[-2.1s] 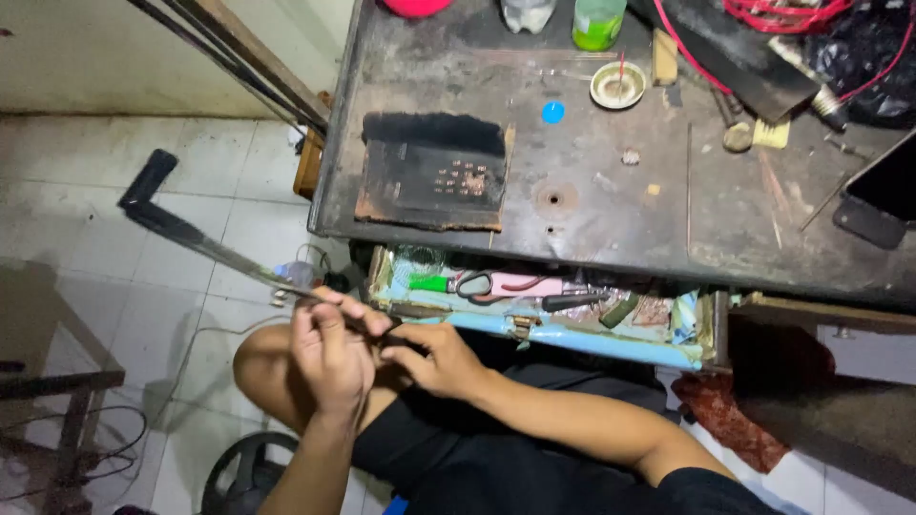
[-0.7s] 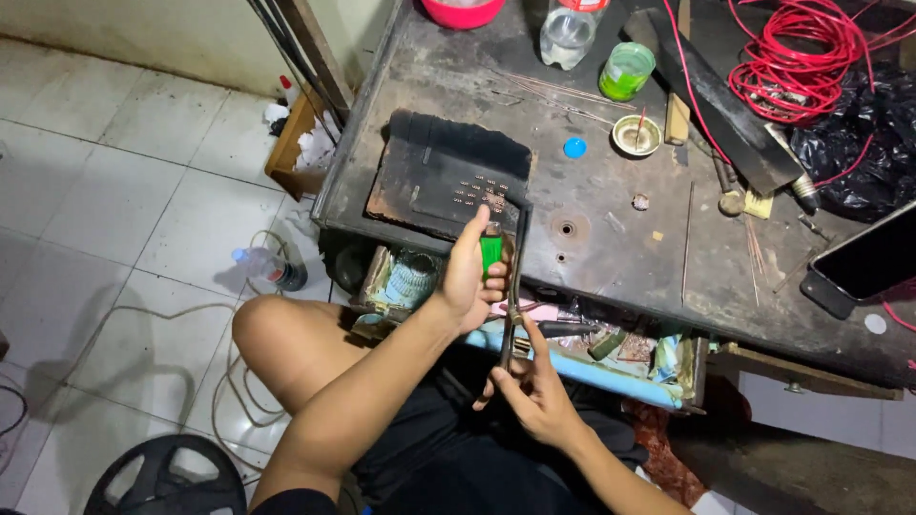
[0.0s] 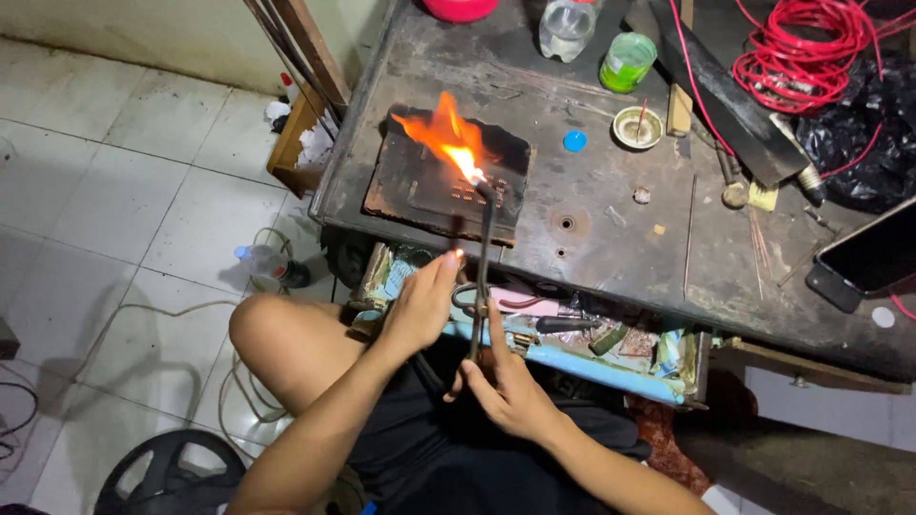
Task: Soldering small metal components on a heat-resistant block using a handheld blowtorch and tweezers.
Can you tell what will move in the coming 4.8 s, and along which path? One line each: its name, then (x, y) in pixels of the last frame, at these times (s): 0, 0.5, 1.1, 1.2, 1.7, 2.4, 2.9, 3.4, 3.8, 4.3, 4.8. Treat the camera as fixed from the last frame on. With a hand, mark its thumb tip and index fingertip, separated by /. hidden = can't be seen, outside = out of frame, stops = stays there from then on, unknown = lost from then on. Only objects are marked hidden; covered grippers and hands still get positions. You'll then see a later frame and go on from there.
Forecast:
handheld metal blowtorch: (482, 279) (394, 277) (425, 279) (427, 278) (427, 280) (420, 280) (418, 278) stops
green lighter: (451, 268) (426, 283) stops
left hand: (450, 254)/(459, 288) (394, 322)/(383, 288) (418, 344)/(412, 314) (419, 340)/(414, 309) (418, 343)/(413, 314) (412, 340)/(404, 311) stops
right hand: (464, 367)/(490, 298) (416, 396)/(426, 309) (580, 300)/(573, 289) (585, 290)/(579, 282) (606, 267)/(604, 263) (624, 263)/(620, 260) (710, 241)/(706, 240) (697, 240)/(698, 238) (694, 241)/(691, 241) (694, 240)/(692, 242) (552, 310)/(553, 300)

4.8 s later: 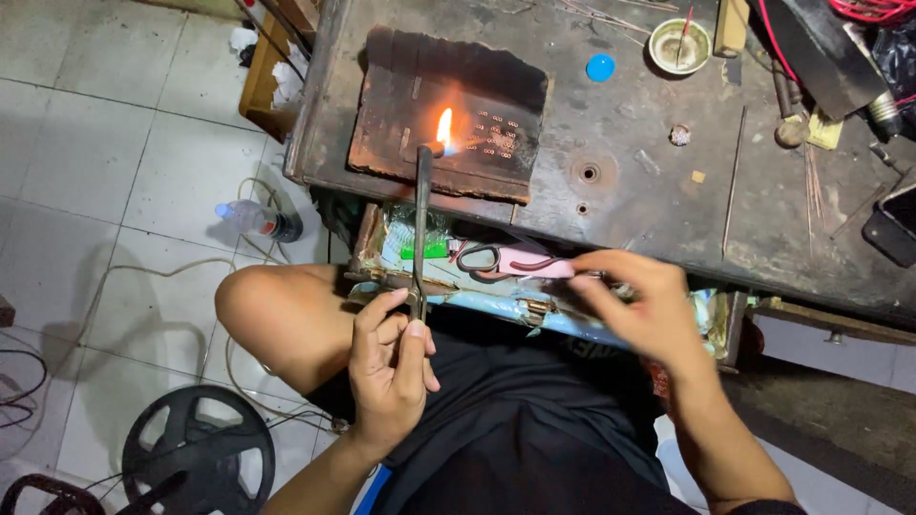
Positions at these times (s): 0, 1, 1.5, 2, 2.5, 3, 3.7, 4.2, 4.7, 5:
metal tweezers: hidden hidden hidden (505, 254) (511, 275) (587, 271) (580, 193) (514, 160) (501, 170) (497, 172)
left hand: (414, 328)/(405, 295) (413, 327)/(403, 291) (413, 328)/(405, 290) (408, 329)/(403, 292) (407, 331)/(403, 294) (407, 322)/(403, 287) (413, 324)/(407, 290) (405, 309)/(397, 276) stops
right hand: (573, 281)/(574, 269) (534, 281)/(529, 261) (517, 279)/(511, 253) (521, 268)/(518, 262) (537, 279)/(518, 266) (579, 269)/(561, 266) (591, 199)/(588, 194) (525, 172)/(523, 163) (513, 180)/(516, 179) (508, 180)/(511, 177)

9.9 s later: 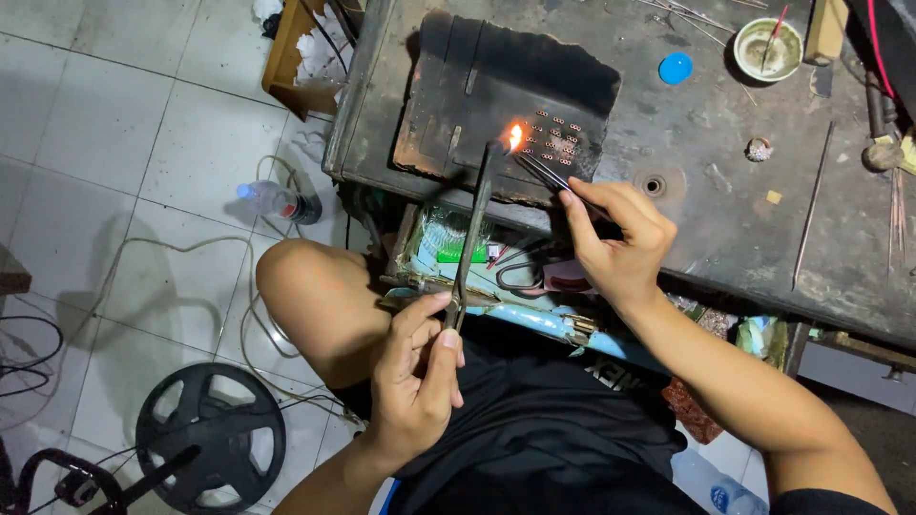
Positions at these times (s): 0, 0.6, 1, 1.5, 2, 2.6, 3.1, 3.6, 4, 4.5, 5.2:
metal tweezers: (555, 179) (565, 169) (563, 171) (573, 168) (565, 170) stops
left hand: (446, 337)/(447, 298) (447, 327)/(448, 288) (446, 324)/(446, 288) (448, 331)/(447, 290) (446, 331)/(446, 293) (451, 325)/(450, 289) stops
right hand: (567, 191)/(573, 188) (574, 179)/(577, 178) (573, 179)/(576, 175) (585, 180)/(590, 181) (577, 181)/(582, 181) (570, 180)/(577, 180) stops

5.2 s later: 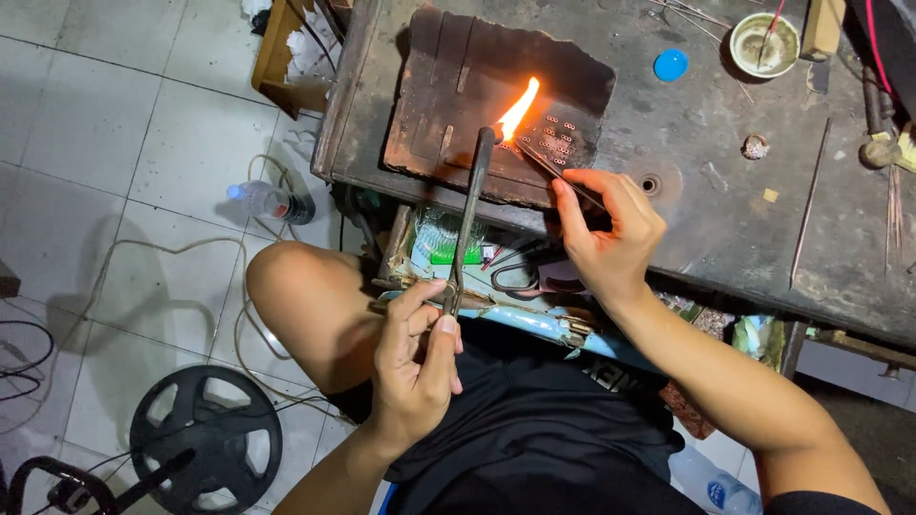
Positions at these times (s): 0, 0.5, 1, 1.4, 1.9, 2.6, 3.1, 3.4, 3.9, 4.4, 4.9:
metal tweezers: (554, 169) (555, 169) (553, 169) (577, 162) (571, 156) (567, 159) stops
right hand: (562, 179)/(567, 180) (563, 179)/(568, 180) (564, 178)/(568, 180) (591, 176)/(598, 176) (581, 165)/(585, 166) (576, 167)/(578, 167) stops

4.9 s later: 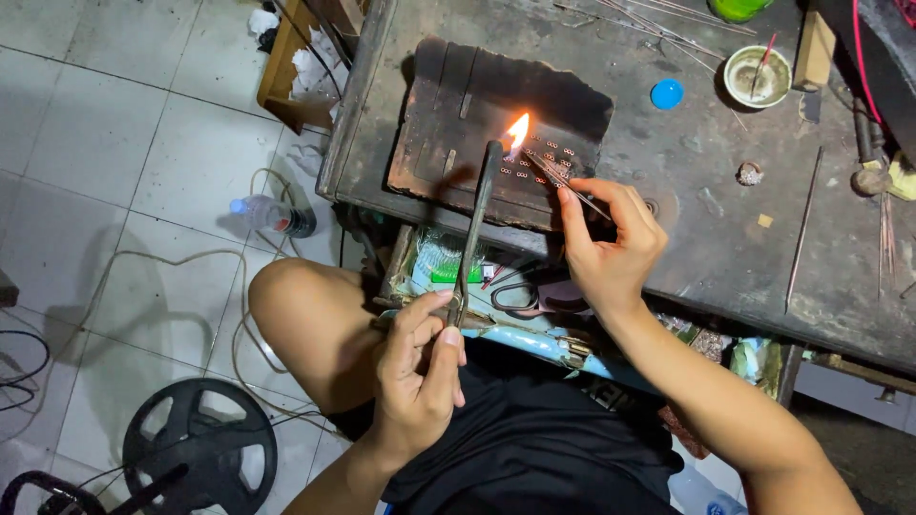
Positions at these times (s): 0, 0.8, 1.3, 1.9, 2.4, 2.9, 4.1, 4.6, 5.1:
handheld metal blowtorch: (471, 243) (472, 241) (472, 241) (473, 241) (467, 245) (452, 252) (423, 244) (436, 249) (453, 262)
left hand: (447, 334)/(451, 295) (450, 331)/(452, 294) (449, 329)/(453, 294) (449, 329)/(451, 293) (446, 338)/(446, 302) (432, 344)/(431, 306) (416, 337)/(406, 302) (425, 339)/(418, 306) (437, 352)/(433, 315)

